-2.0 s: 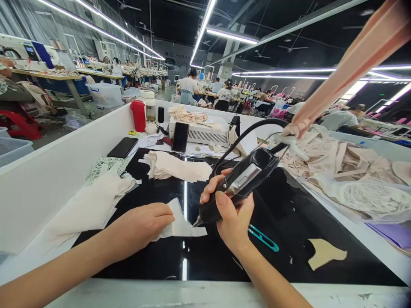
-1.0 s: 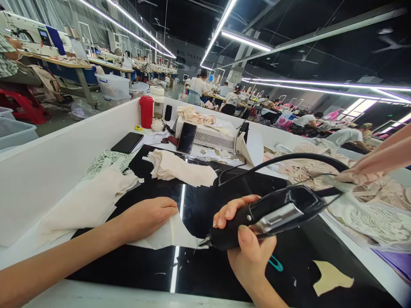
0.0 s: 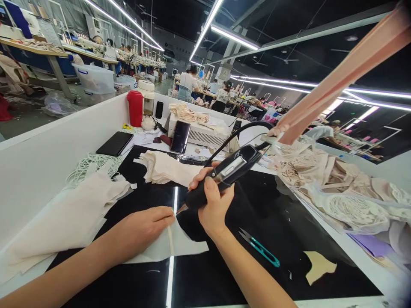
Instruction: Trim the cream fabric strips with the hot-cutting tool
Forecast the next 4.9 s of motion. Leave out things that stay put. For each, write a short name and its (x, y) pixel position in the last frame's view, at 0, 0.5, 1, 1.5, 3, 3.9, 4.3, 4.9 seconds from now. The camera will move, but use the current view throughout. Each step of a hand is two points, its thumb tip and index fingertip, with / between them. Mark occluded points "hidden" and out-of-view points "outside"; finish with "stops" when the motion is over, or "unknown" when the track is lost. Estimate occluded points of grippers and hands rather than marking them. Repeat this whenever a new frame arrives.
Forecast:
black hot-cutting tool: (223, 175) (226, 175) (238, 181) (239, 188) (268, 212) hidden hidden (323, 242)
cream fabric piece: (164, 243) (165, 243) (164, 244) (163, 243) (162, 246) (148, 234) stops
left hand: (158, 221)/(176, 222) (156, 222)/(175, 220) (157, 222)/(175, 222) (158, 222)/(174, 222) (167, 235)/(178, 235) (174, 251)/(185, 252) (172, 253)/(186, 254) (170, 248)/(186, 252)
right hand: (204, 177)/(213, 168) (202, 178)/(209, 172) (208, 181)/(216, 175) (206, 184)/(213, 179) (214, 196)/(222, 187) (247, 227)/(252, 207) (245, 222)/(248, 207) (233, 212)/(236, 199)

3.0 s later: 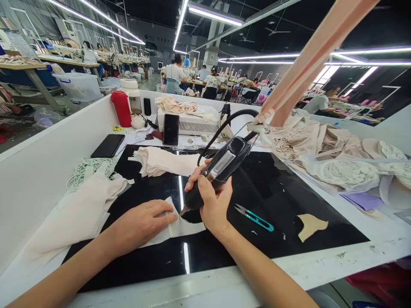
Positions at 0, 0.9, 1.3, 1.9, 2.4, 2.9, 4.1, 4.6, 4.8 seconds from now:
black hot-cutting tool: (218, 169) (284, 191) (282, 188) (256, 182) (244, 177) (254, 177) (358, 173) stops
cream fabric piece: (164, 229) (149, 221) (149, 220) (148, 221) (148, 221) (164, 225) (167, 232) (175, 232) (180, 224)
left hand: (167, 220)/(178, 219) (175, 232)/(186, 232) (174, 233)/(187, 233) (171, 230)/(187, 231) (168, 230)/(187, 230) (167, 220)/(179, 217) (181, 208)/(177, 204) (196, 219)/(186, 206) (190, 222)/(180, 209)
right hand: (198, 175)/(206, 167) (226, 195)/(233, 179) (224, 191)/(230, 180) (213, 185)/(219, 176) (207, 181)/(215, 171) (211, 180)/(219, 169) (241, 226)/(247, 227) (197, 213)/(180, 211) (196, 206)/(187, 210)

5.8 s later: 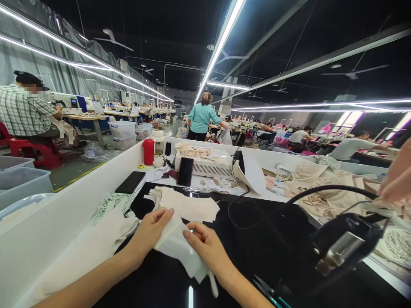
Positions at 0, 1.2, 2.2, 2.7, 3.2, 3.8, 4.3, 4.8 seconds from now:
cream fabric piece: (179, 241) (182, 208) (182, 213) stops
cream fabric piece: hidden hidden (95, 248) (97, 247) (94, 255) outside outside (177, 271)
left hand: (177, 208)/(171, 224) (165, 196)/(162, 196) (114, 220)/(105, 223) (114, 222)/(107, 224) (118, 220)/(114, 224) (157, 274)/(153, 275) (154, 271)/(146, 292) (163, 275)/(162, 280)

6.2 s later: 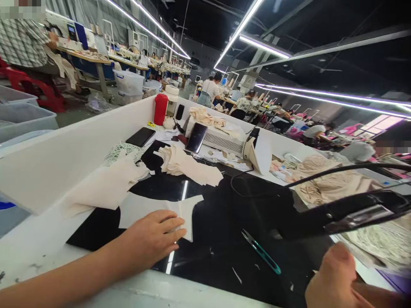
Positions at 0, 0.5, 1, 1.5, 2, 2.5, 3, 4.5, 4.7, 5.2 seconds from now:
black hot-cutting tool: (344, 216) (326, 210) (291, 222) (265, 218) (257, 215) (257, 218) (255, 217) (255, 214) (255, 214) (254, 208)
left hand: (181, 243)/(186, 233) (178, 240)/(185, 238) (185, 236)/(180, 250) (187, 238)/(187, 246) (187, 237)/(188, 245) (189, 235)/(188, 240) (186, 228)/(186, 236) (181, 232)/(190, 242) stops

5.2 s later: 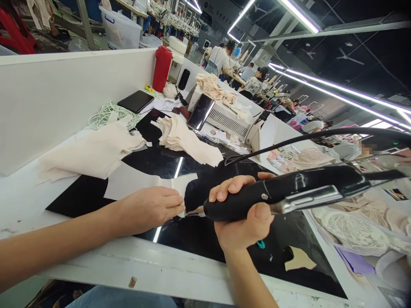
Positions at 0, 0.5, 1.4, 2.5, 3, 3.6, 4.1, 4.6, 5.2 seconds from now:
black hot-cutting tool: (283, 192) (282, 193) (281, 194) (308, 199) (310, 202) (314, 206) (317, 209) (317, 213) (312, 213)
cream fabric piece: (148, 182) (148, 184) (148, 183) (140, 192) (142, 195) (140, 195) (142, 195) (141, 196) (138, 195)
left hand: (174, 208)/(185, 216) (172, 208)/(185, 215) (174, 207)/(186, 215) (184, 223)/(194, 227) (196, 224)/(201, 225) (194, 224)/(200, 226) (197, 225)/(201, 229) (196, 226)/(196, 230) (195, 226)/(191, 231)
right hand: (260, 198)/(261, 178) (257, 200)/(258, 179) (249, 196)/(257, 179) (274, 197)/(279, 182) (280, 203)/(281, 186) (286, 209)/(282, 190) (286, 212)/(284, 192) (288, 218)/(284, 194) (281, 218)/(282, 195)

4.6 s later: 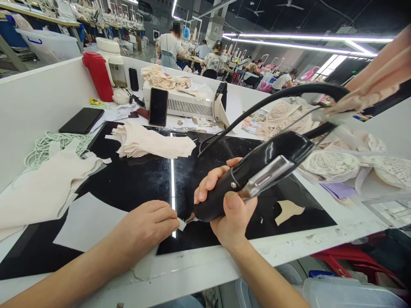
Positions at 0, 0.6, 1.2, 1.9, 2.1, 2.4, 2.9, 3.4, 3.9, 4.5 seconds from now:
black hot-cutting tool: (253, 175) (249, 177) (252, 174) (252, 175) (250, 175) (249, 174) (252, 182) (265, 187) stops
left hand: (177, 226)/(180, 229) (175, 226)/(176, 231) (172, 228)/(177, 229) (172, 227)/(179, 226) (172, 228)/(179, 227) (172, 227)/(180, 227) (171, 227)/(179, 227) (161, 231)/(169, 234) (155, 233)/(168, 239) (158, 239)/(175, 238)
right hand: (225, 192)/(229, 166) (221, 194)/(228, 168) (223, 190)/(230, 165) (221, 191)/(229, 166) (220, 191)/(229, 166) (218, 184)/(228, 165) (220, 195)/(227, 172) (230, 202)/(239, 176) (230, 203)/(240, 176) (233, 206)/(241, 178)

